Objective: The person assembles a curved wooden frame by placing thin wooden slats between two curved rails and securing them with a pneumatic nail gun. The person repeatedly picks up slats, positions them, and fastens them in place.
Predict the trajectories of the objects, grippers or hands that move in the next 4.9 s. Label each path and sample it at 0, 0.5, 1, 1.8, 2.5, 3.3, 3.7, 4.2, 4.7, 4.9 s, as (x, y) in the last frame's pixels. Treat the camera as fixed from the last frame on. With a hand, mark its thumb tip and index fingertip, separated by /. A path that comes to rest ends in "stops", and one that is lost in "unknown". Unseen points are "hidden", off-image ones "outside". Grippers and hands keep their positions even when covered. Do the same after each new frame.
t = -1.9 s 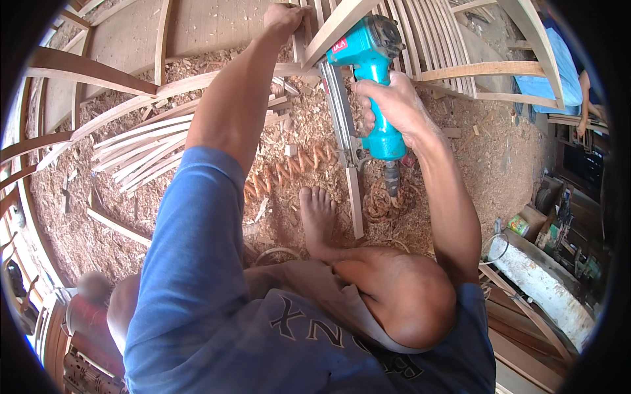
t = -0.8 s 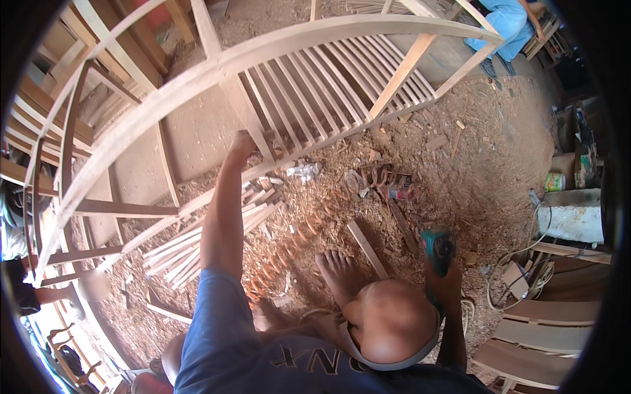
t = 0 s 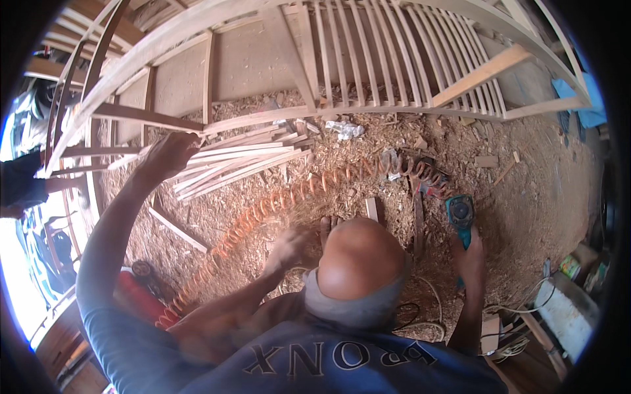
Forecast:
teal pneumatic nail gun: (460, 221) (460, 249) (470, 290) (500, 131) (496, 43) (470, 43) (466, 31) (474, 26) outside outside
short wooden spacer block: (373, 214) (374, 231) (380, 205) (384, 21) (392, 27) (390, 22) (382, 17) (379, 28) (383, 26) (384, 27)
orange coiled air hose: (306, 187) (340, 181) (346, 177) (359, 167) (341, 164) (307, 159) (303, 162) (435, 145) (435, 127) (434, 135)
left hand: (197, 148)/(196, 141) (365, 235)/(377, 232) (362, 210)/(365, 202) (393, 40)/(376, 34) (395, 30)/(384, 25) (404, 43)/(389, 25) (393, 33)/(385, 24) (408, 48)/(401, 32) (412, 44)/(402, 28) (418, 47)/(402, 28)
right hand: (455, 236)/(463, 227) (451, 267)/(461, 258) (452, 302)/(466, 295) (494, 128)/(495, 130) (485, 46)/(488, 51) (481, 58)/(484, 63) (475, 45)/(476, 50) (472, 34)/(475, 38) (421, 2)/(428, 10) outside/(417, 3)

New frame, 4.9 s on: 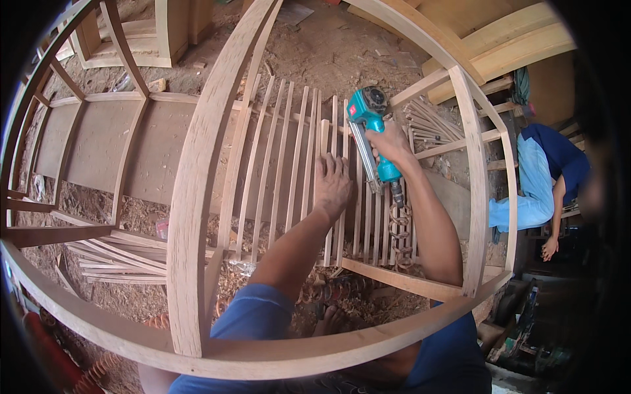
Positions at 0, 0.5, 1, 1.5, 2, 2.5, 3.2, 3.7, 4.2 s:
teal pneumatic nail gun: (372, 128) (367, 129) (392, 146) (397, 166) (395, 161) (410, 151) (428, 158) (429, 160) (425, 156)
short wooden spacer block: (324, 148) (327, 148) (326, 152) (319, 148) (313, 136) (314, 128) (329, 130) (323, 132) (331, 137)
orange coiled air hose: (335, 291) (190, 316) (192, 314) hidden hidden hidden (167, 358) (169, 354) (165, 361)
left hand: (349, 181)/(342, 156) (351, 181)/(343, 156) (350, 178)/(343, 156) (307, 163)/(307, 147) (316, 151)/(303, 135) (320, 118)/(306, 112) (337, 103)/(332, 101) (329, 103)/(323, 109) (331, 128)/(328, 128)
right hand: (368, 132)/(372, 142) (364, 135)/(367, 143) (392, 156)/(395, 162) (398, 177)/(402, 179) (391, 167)/(392, 166) (409, 159)/(412, 158) (423, 163)/(426, 161) stops

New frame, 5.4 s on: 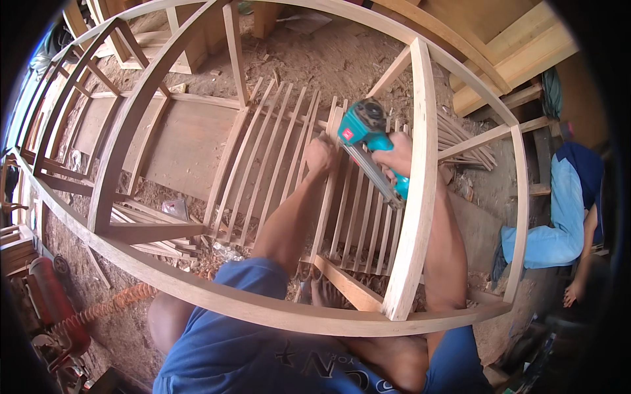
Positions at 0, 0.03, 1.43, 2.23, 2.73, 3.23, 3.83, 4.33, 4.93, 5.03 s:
teal pneumatic nail gun: (373, 143) (370, 140) (359, 116) (390, 163) (393, 164) (391, 166) (378, 184) (373, 205) (366, 212) (367, 211)
orange coiled air hose: (128, 295) (128, 295) (130, 289) (151, 296) (162, 294) (167, 293) (160, 291) (127, 304) (183, 286) (180, 289)
left hand: (328, 142)/(327, 142) (328, 142)/(327, 141) (330, 137)/(326, 136) (328, 156)/(323, 162) (333, 162)/(321, 167) (329, 162)/(320, 161) (337, 166)/(321, 172) (333, 159)/(323, 169) (319, 170)/(303, 164) (317, 168)/(305, 168)
right hand: (380, 157)/(384, 162) (374, 153)/(379, 158) (354, 126)/(359, 131) (396, 175)/(404, 182) (404, 178)/(410, 182) (401, 181)/(406, 182) (391, 203)/(394, 192) (373, 224)/(379, 201) (360, 227)/(375, 202) (362, 226)/(375, 201)

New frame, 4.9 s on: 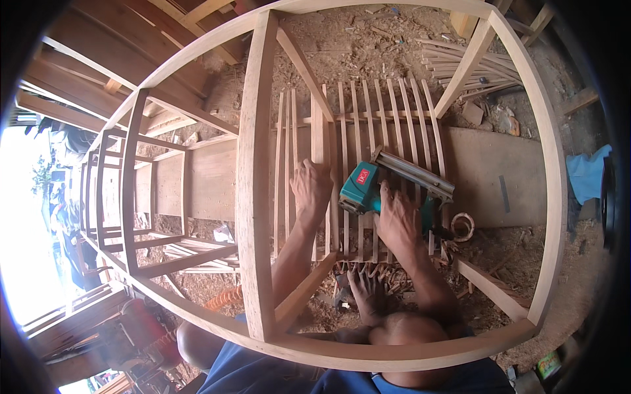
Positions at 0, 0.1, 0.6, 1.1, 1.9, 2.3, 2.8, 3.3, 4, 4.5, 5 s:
teal pneumatic nail gun: (385, 193) (384, 192) (386, 191) (398, 185) (387, 177) (387, 177) (387, 177) (393, 189) (330, 122) (320, 111) (320, 114)
short wooden spacer block: (318, 138) (318, 139) (315, 136) (312, 133) (311, 132) (313, 127) (311, 126) (311, 129) (312, 129) (306, 136) (308, 135)
orange coiled air hose: (225, 297) (222, 300) (231, 290) (240, 281) stops
left hand: (325, 166)/(310, 165) (320, 165)/(311, 168) (263, 130)/(260, 138) (313, 162)/(306, 159) (313, 162)/(307, 160) (312, 164)/(306, 155) (315, 168)/(306, 151) (315, 169)/(310, 154) stops
right hand: (382, 212)/(389, 181) (381, 210)/(387, 180) (379, 210)/(389, 172) (390, 210)/(396, 177) (324, 160)/(318, 149) (309, 145)/(310, 130) (315, 138)/(316, 128) (397, 220)/(399, 183) (327, 139)/(336, 143) (316, 122)/(326, 126) (315, 127)/(327, 133)

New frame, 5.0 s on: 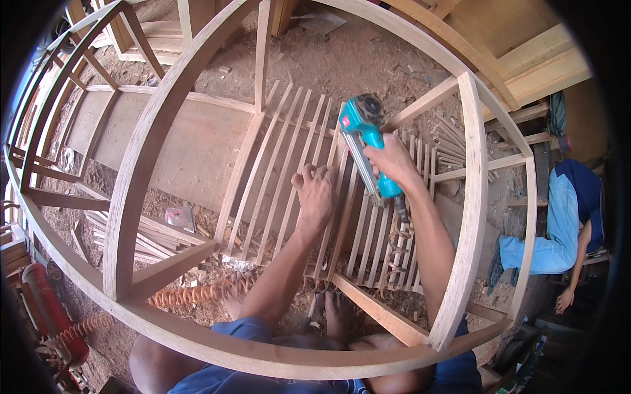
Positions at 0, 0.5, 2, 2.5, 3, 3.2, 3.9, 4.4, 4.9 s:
teal pneumatic nail gun: (369, 140) (405, 258) (394, 259) (395, 257) (393, 251) (393, 197) (355, 128) (347, 128) (397, 205)
short wooden spacer block: (335, 150) (333, 151) (321, 137) (324, 132) (328, 129) (329, 128) (328, 134) (325, 136) (330, 134)
orange coiled air hose: (212, 294) (186, 299) (269, 285) (274, 285) (275, 284) (281, 284) stops
left hand: (327, 184)/(331, 170) (349, 118)/(335, 109) (339, 99)/(332, 94) (326, 124)/(318, 118) (321, 152)/(320, 136) (325, 152)/(321, 139) (331, 149)/(325, 149) (328, 151)/(325, 147) (334, 117)/(328, 113)
right hand: (368, 151)/(372, 161) (404, 275)/(408, 273) (393, 274)/(400, 263) (392, 274)/(400, 263) (390, 267)/(394, 258) (390, 212)/(393, 215) (356, 138)/(360, 144) (350, 137)/(357, 149) (388, 216)/(396, 218)

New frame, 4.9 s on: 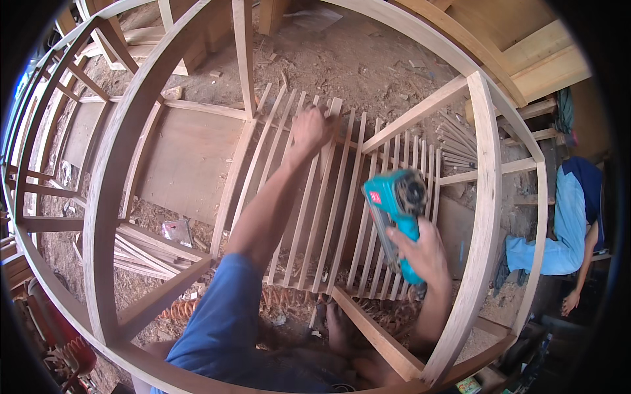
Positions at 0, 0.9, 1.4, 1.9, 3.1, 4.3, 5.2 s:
teal pneumatic nail gun: (399, 216) (407, 247) (408, 251) (404, 250) (339, 125) (412, 229) (400, 245)
short wooden spacer block: (328, 138) (323, 107) (311, 133) (314, 126) (310, 136) stops
left hand: (331, 120)/(325, 115) (346, 48)/(331, 55) (326, 95)/(318, 94) (313, 141)/(305, 137) (317, 162)/(308, 143) (323, 103)/(313, 98) (340, 102)/(331, 97)
right hand: (390, 229)/(398, 229) (400, 263)/(406, 262) (400, 265)/(407, 262) (396, 265)/(405, 255) (339, 135)/(345, 141) (402, 240)/(404, 245) (394, 263)/(400, 265)

